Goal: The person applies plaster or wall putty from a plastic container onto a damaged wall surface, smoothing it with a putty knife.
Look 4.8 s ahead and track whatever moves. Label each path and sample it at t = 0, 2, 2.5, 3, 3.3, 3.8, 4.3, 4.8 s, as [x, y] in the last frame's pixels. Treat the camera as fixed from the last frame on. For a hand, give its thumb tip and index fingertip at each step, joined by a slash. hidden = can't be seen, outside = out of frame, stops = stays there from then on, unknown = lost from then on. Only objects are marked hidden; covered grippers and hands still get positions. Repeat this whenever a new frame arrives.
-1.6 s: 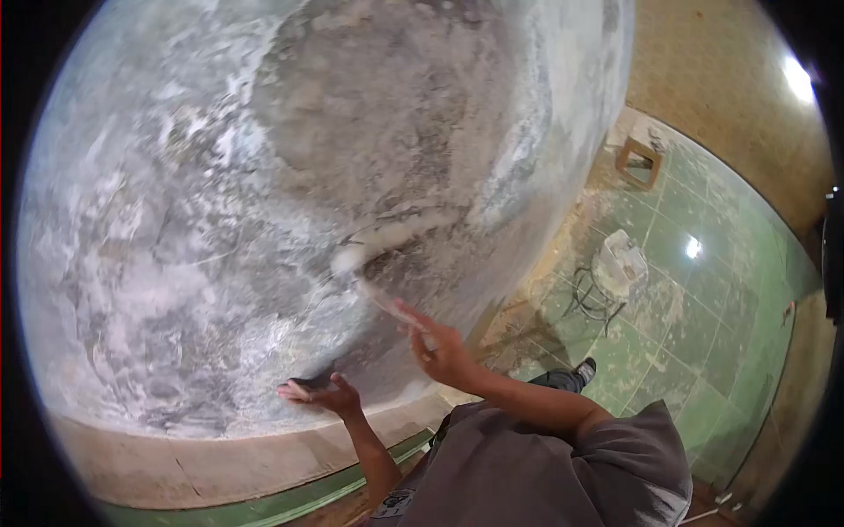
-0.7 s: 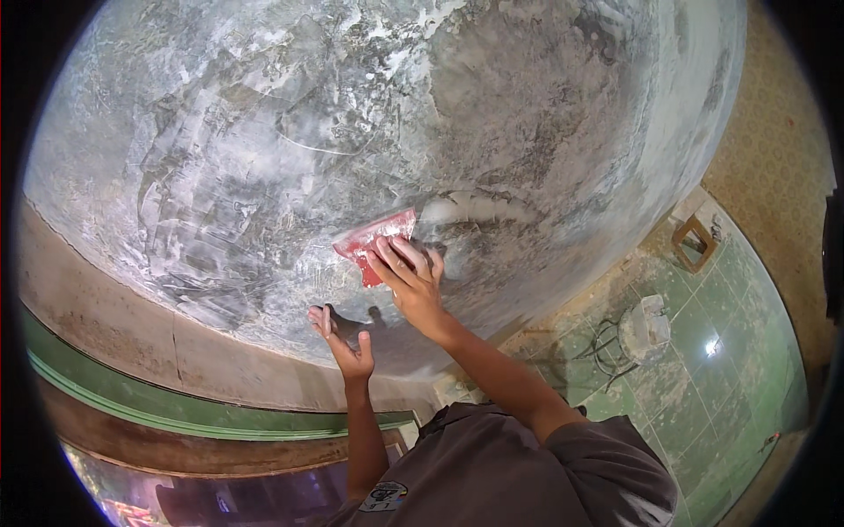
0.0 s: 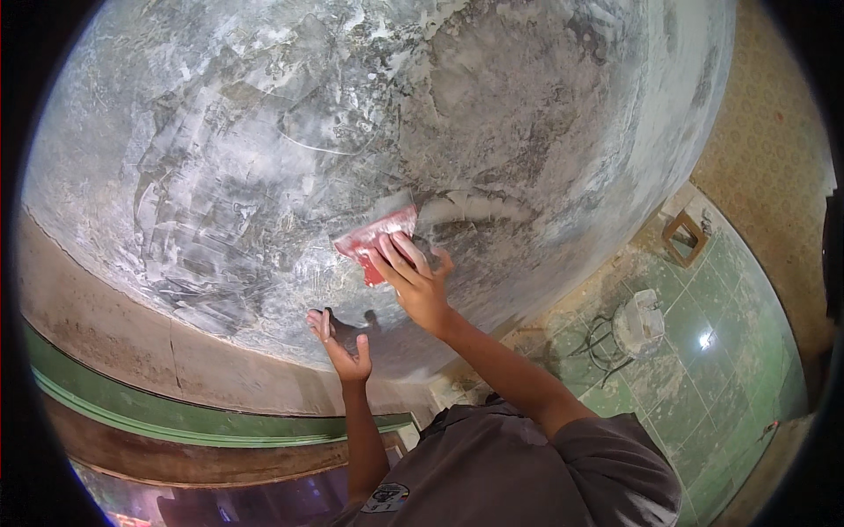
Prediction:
red plastic scraper: [377, 241] [358, 271] [347, 223] [417, 180] [441, 172] [495, 117] [559, 190] [619, 353]
right hand: [396, 269]/[372, 250] [395, 295]/[358, 294] [391, 249]/[359, 250] [447, 225]/[401, 210] [463, 217]/[436, 179] [491, 168]/[475, 127] [571, 223]/[568, 195] [638, 361]/[629, 353]

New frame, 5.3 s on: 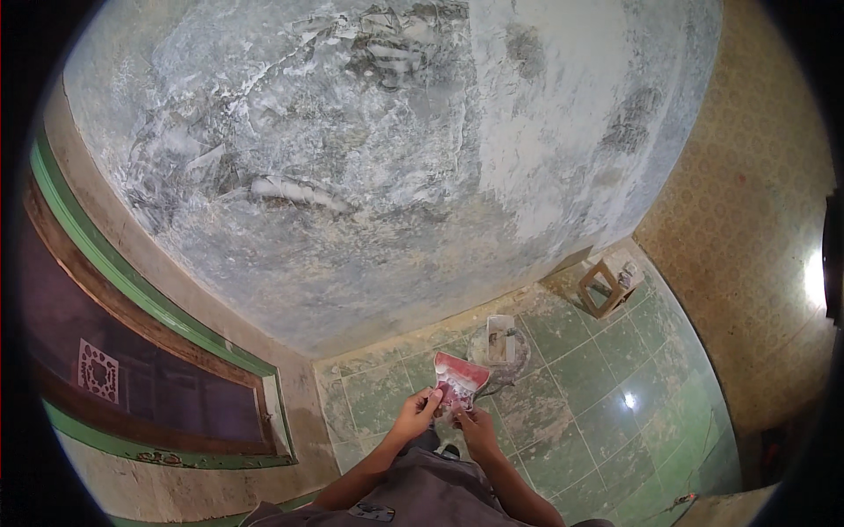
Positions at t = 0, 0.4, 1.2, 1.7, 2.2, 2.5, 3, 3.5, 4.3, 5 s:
red plastic scraper: [458, 382] [504, 349] [471, 314] [533, 332] [512, 355] [499, 376] [520, 375] [532, 371] [535, 369] [532, 364]
left hand: [439, 394]/[445, 401] [487, 363]/[488, 371] [458, 319]/[456, 317] [525, 341]/[523, 340] [515, 366]/[502, 366] [498, 384]/[491, 384] [505, 380]/[506, 377] [521, 378]/[521, 374] [525, 376]/[524, 372] [523, 370]/[523, 368]
right hand: [457, 407]/[451, 411] [513, 387]/[503, 396] [571, 343]/[566, 348] [585, 289]/[583, 298] [556, 323]/[554, 330] [540, 355]/[540, 357] [508, 343]/[509, 331] [506, 343]/[502, 335] [504, 347]/[498, 340] [502, 352]/[495, 347]

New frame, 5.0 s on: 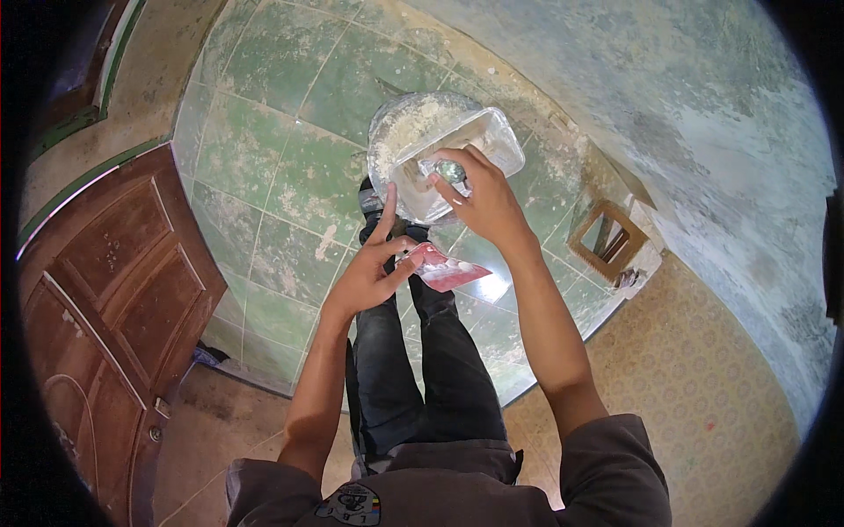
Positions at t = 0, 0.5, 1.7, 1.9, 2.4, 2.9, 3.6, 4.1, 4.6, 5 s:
metal putty knife with green patterned handle: [444, 171] [483, 166] [463, 183] [464, 162] [481, 159] [500, 149] [483, 149] [487, 171] [450, 185] [478, 163]
right hand: [433, 183]/[436, 158] [473, 171]/[487, 152] [449, 188]/[460, 165] [452, 176]/[464, 155] [469, 168]/[481, 145] [487, 159]/[500, 137] [500, 184]/[480, 155] [491, 190]/[481, 160] [443, 200]/[445, 169] [466, 173]/[478, 149]

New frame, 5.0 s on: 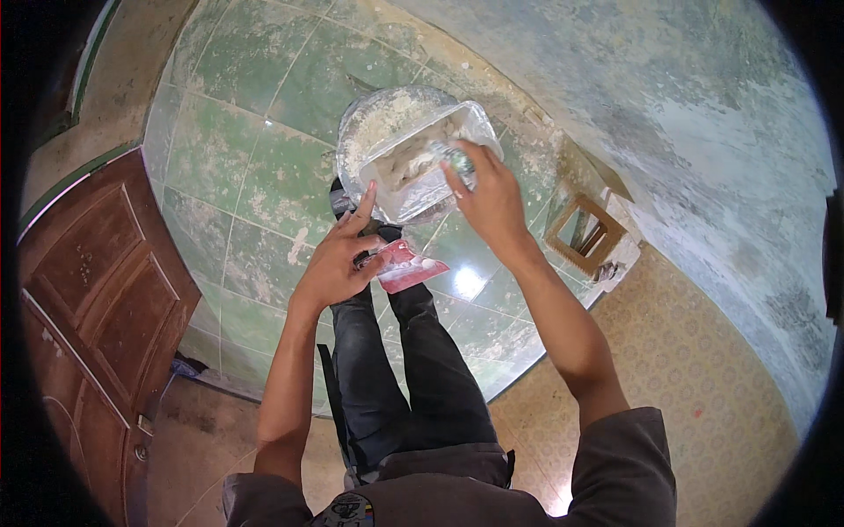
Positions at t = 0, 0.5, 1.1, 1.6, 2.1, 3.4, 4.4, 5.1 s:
metal putty knife with green patterned handle: [452, 158] [448, 157] [439, 174] [432, 176] [430, 160] [453, 155] [404, 176] [465, 152]
right hand: [440, 169]/[452, 144] [433, 171]/[447, 146] [433, 180]/[445, 156] [428, 186]/[438, 157] [423, 168]/[442, 148] [438, 178]/[451, 142] [404, 189]/[411, 154] [452, 172]/[464, 140]

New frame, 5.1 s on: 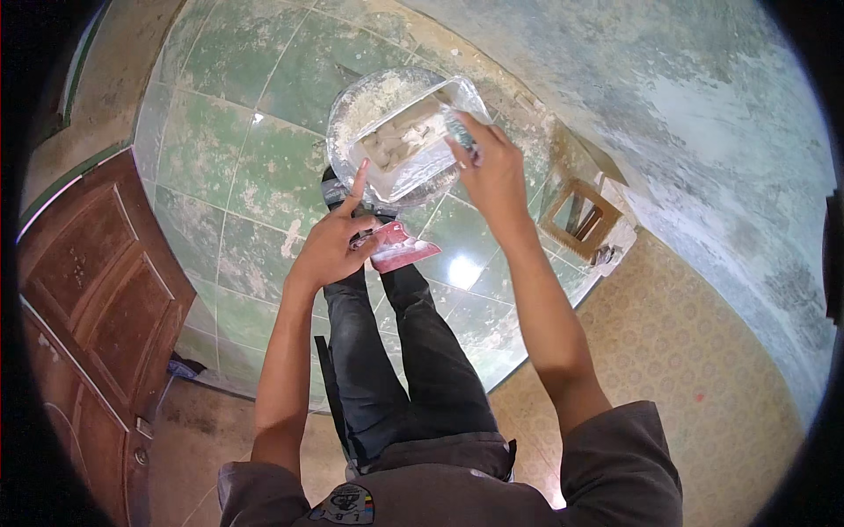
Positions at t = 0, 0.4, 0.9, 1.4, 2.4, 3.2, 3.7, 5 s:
metal putty knife with green patterned handle: [456, 129] [420, 149] [406, 166] [426, 166] [429, 131] [437, 142] [458, 125] [444, 153]
right hand: [443, 150]/[455, 118] [418, 161]/[429, 133] [412, 177]/[413, 148] [418, 179]/[427, 145] [415, 146]/[428, 117] [428, 156]/[436, 130] [448, 137]/[461, 113] [435, 158]/[447, 133]

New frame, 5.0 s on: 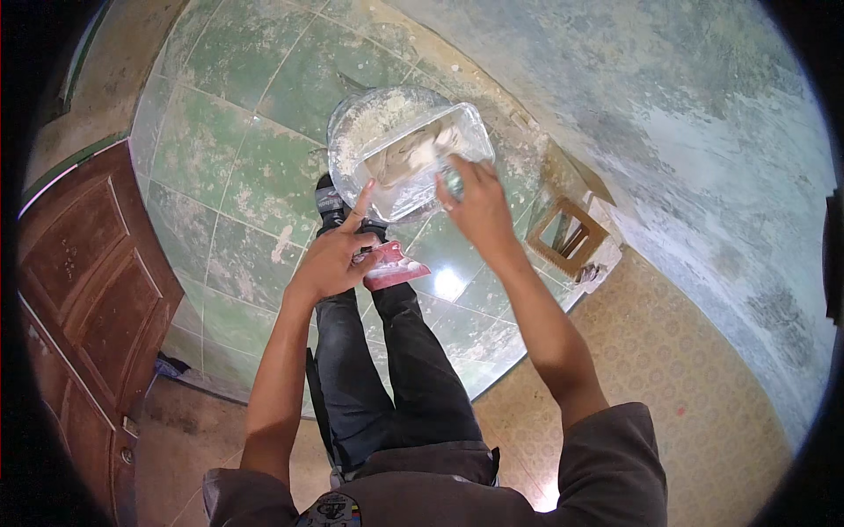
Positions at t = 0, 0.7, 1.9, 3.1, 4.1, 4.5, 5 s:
red plastic scraper: [392, 267] [400, 263] [399, 265] [400, 264] [392, 263] [398, 311] [508, 462]
metal putty knife with green patterned handle: [450, 174] [404, 200] [469, 156] [502, 201] [481, 232] [550, 266] [598, 333]
left hand: [380, 256]/[375, 251] [382, 257]/[378, 248] [382, 254]/[378, 248] [384, 254]/[379, 247] [361, 248]/[366, 249] [330, 328]/[345, 326] [422, 509]/[432, 482]
right hand: [441, 178]/[454, 155] [399, 199]/[410, 174] [463, 167]/[476, 143] [519, 233]/[529, 205] [503, 266]/[507, 246] [562, 307]/[564, 270] [590, 364]/[608, 309]

